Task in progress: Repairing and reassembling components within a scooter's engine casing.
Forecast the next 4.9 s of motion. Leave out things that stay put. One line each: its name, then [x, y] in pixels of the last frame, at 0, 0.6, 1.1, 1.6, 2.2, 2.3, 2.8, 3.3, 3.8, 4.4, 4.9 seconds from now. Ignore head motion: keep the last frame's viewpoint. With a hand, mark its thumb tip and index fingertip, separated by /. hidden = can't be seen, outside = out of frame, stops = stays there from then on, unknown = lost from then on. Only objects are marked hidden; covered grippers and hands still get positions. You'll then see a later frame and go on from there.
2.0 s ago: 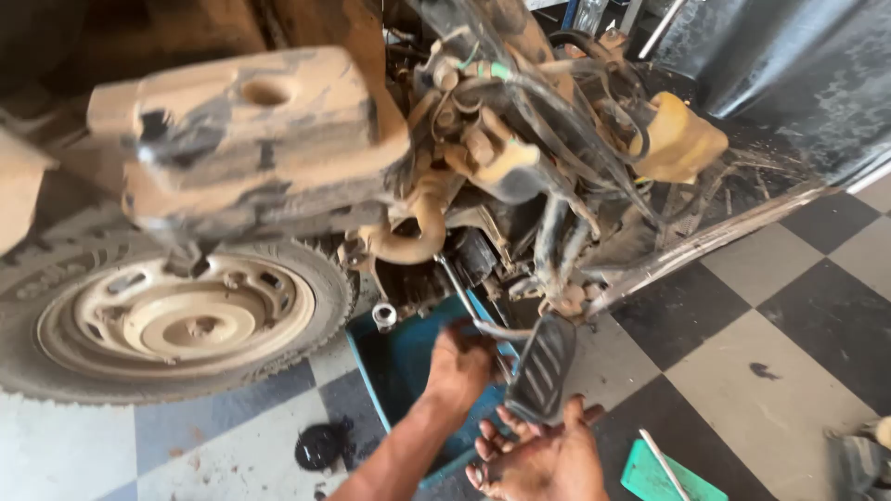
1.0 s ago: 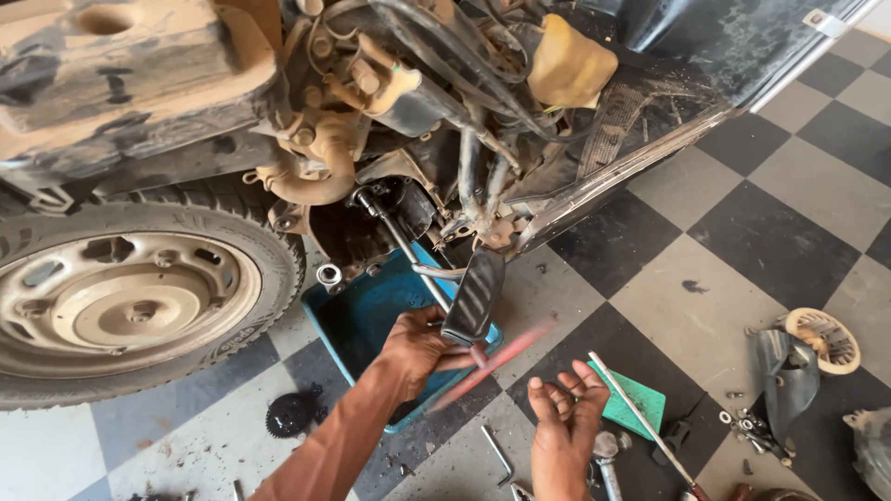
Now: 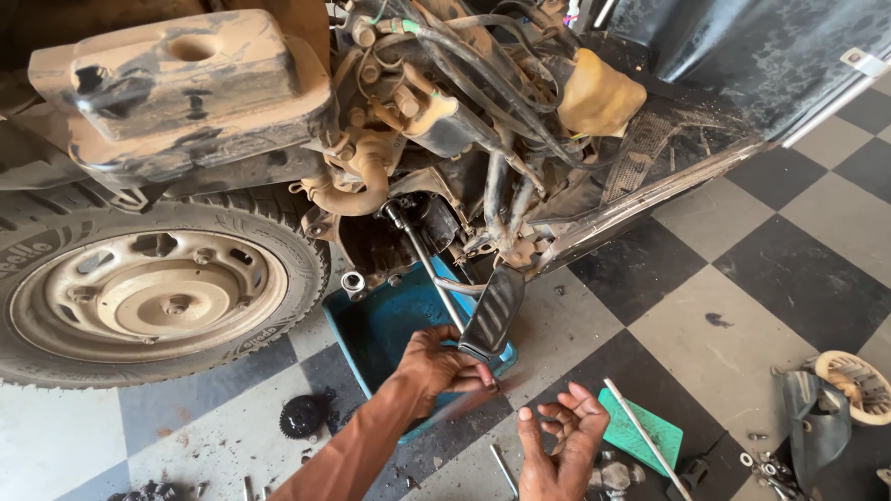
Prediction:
red T-handle socket wrench: [448, 302] [446, 303] [450, 305] [450, 305] [450, 306] [449, 306] [477, 306] [473, 286] stops
left hand: [486, 365]/[484, 340] [483, 378]/[481, 355] [487, 365]/[484, 346] [478, 348]/[489, 340] [484, 431]/[509, 368] [515, 417]/[524, 365] [472, 372]/[453, 309] [488, 307]/[474, 268] [489, 318]/[449, 258] [517, 347]/[510, 332] [508, 345]/[512, 330]
right hand: [520, 413]/[569, 386] [510, 422]/[559, 386] [514, 451]/[563, 407] [474, 403]/[500, 356] [463, 400]/[470, 382] [464, 398]/[480, 375] [504, 380]/[495, 391] [510, 354]/[509, 362] [474, 390]/[509, 389] [565, 387]/[529, 412] [559, 397]/[558, 398]

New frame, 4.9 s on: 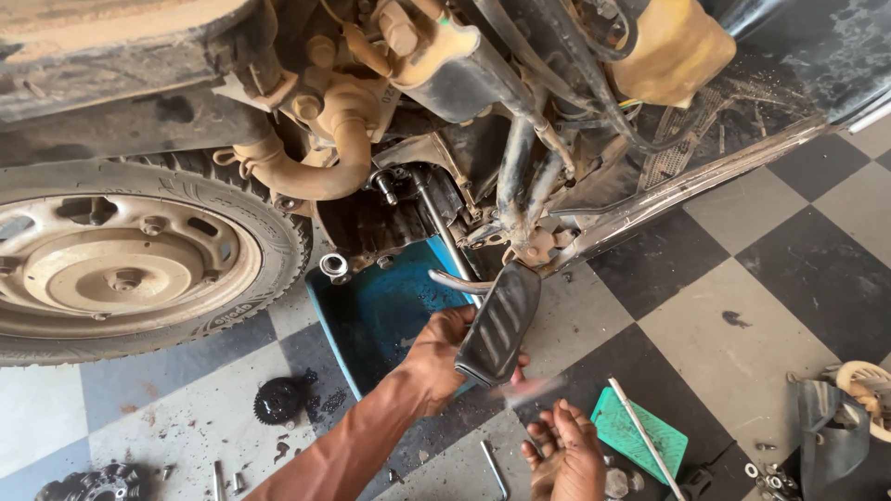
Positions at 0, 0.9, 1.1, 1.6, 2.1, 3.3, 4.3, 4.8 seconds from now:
red T-handle socket wrench: [469, 284] [482, 287] [471, 290] [469, 291] [469, 291] [463, 275] [456, 295] [448, 307]
left hand: [513, 352]/[518, 333] [519, 349]/[523, 332] [507, 349]/[508, 330] [487, 313]/[495, 312] [500, 335]/[502, 319] [476, 326]/[486, 308] [476, 319]/[474, 303] [460, 312]/[447, 272]
right hand: [565, 408]/[563, 406] [521, 442]/[567, 402] [517, 443]/[574, 403] [516, 437]/[565, 404] [507, 443]/[562, 417] [548, 394]/[582, 386] [505, 367]/[491, 393] [482, 389]/[479, 404]

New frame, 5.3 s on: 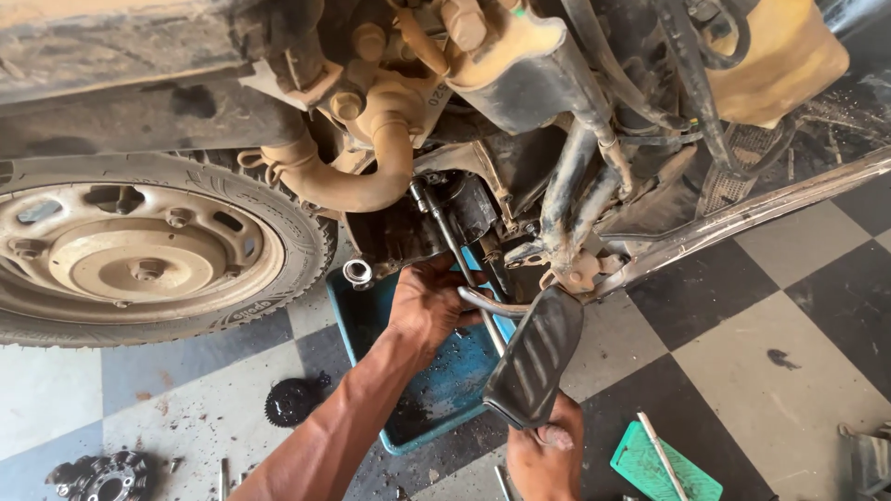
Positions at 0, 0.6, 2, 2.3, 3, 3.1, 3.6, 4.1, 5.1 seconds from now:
red T-handle socket wrench: [482, 306] [499, 302] [462, 346] [488, 345] [476, 322] [475, 329] [479, 322] [483, 324] [483, 300]
left hand: [473, 299]/[478, 263] [474, 347]/[477, 312] [612, 494]/[558, 351] outside/[536, 329] [548, 495]/[478, 312] [540, 494]/[479, 318] [549, 494]/[483, 329] outside/[525, 371] [567, 439]/[577, 408]
right hand: [512, 401]/[517, 412] [544, 379]/[526, 384] unknown

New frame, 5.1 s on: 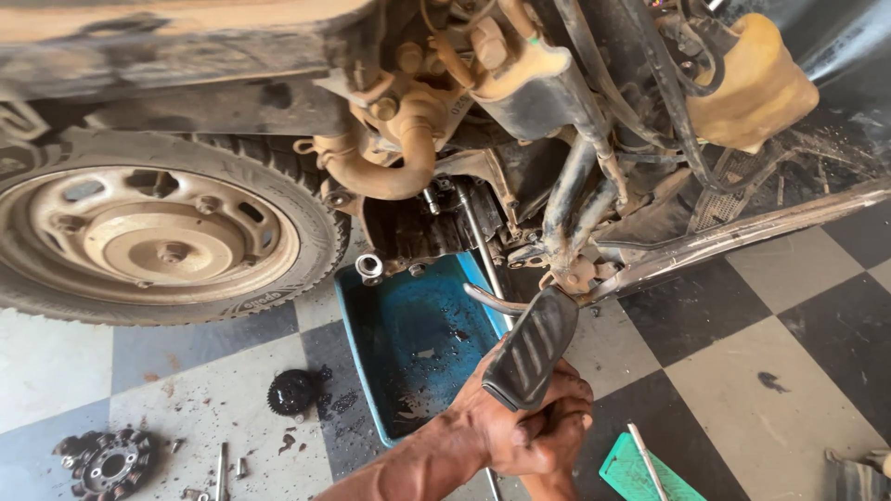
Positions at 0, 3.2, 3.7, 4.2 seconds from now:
red T-handle socket wrench: [500, 296] [523, 491] stops
left hand: [572, 428]/[582, 401] [288, 380]/[310, 371] [301, 388]/[300, 376] [304, 386]/[294, 378]

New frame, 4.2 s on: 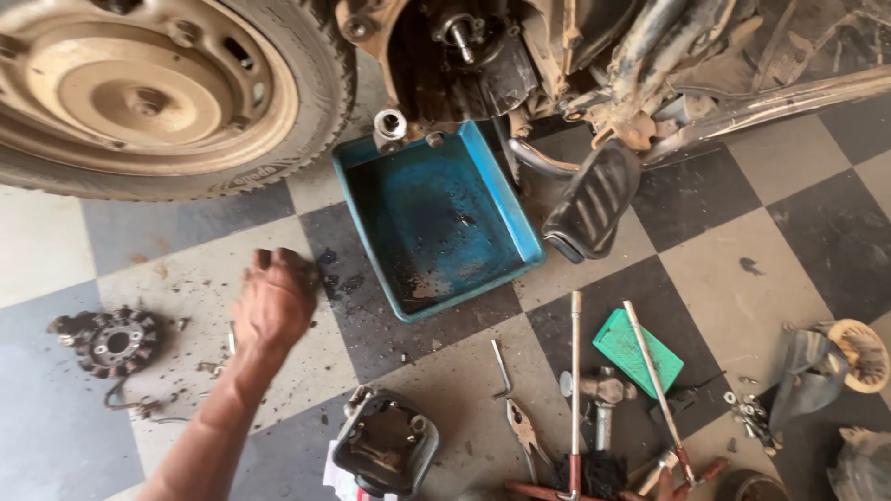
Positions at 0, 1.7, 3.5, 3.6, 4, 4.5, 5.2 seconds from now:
black toothed gear: [294, 277] [507, 422] [466, 411] [466, 415] [476, 413] [462, 410] [444, 367]
dark cleaning rag: [604, 473] hidden [503, 432] [501, 432] [502, 440] [488, 427] [465, 406]
left hand: [308, 278]/[295, 271] [550, 418]/[543, 385] [415, 366]/[487, 371] [406, 367]/[488, 377] [445, 372]/[490, 381] [391, 362]/[459, 369] [398, 304]/[440, 319]

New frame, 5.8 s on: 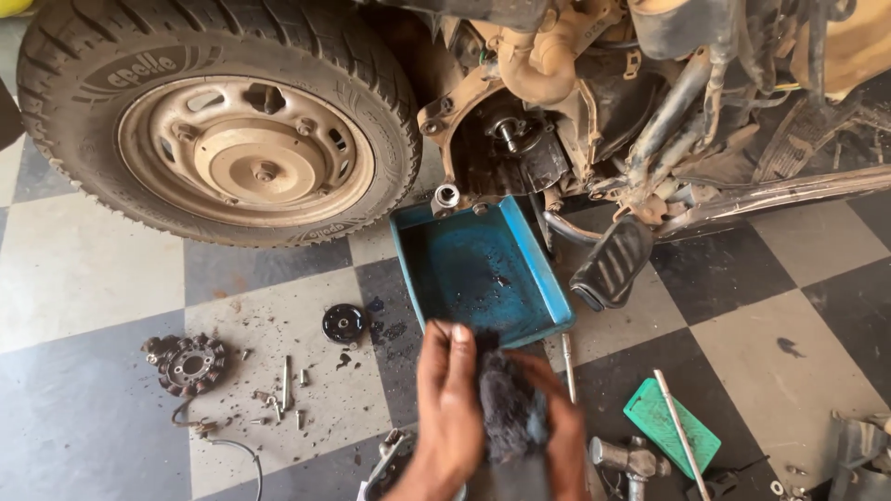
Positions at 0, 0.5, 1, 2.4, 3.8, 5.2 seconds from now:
black toothed gear: [483, 365] [460, 377] [470, 311] [402, 289] [442, 311] [455, 324]
dark cleaning rag: [510, 406] [488, 440] [488, 379] [422, 341] [470, 376] [501, 347]
left hand: [448, 327]/[461, 347] [442, 334]/[457, 350] [461, 249]/[467, 265] [382, 240]/[399, 257] [386, 248]/[453, 284] [411, 276]/[478, 306]
right hand: [544, 393]/[521, 366] [477, 474]/[471, 442] [487, 388]/[465, 354] [442, 362]/[430, 299] [460, 392]/[462, 339] [502, 358]/[495, 316]

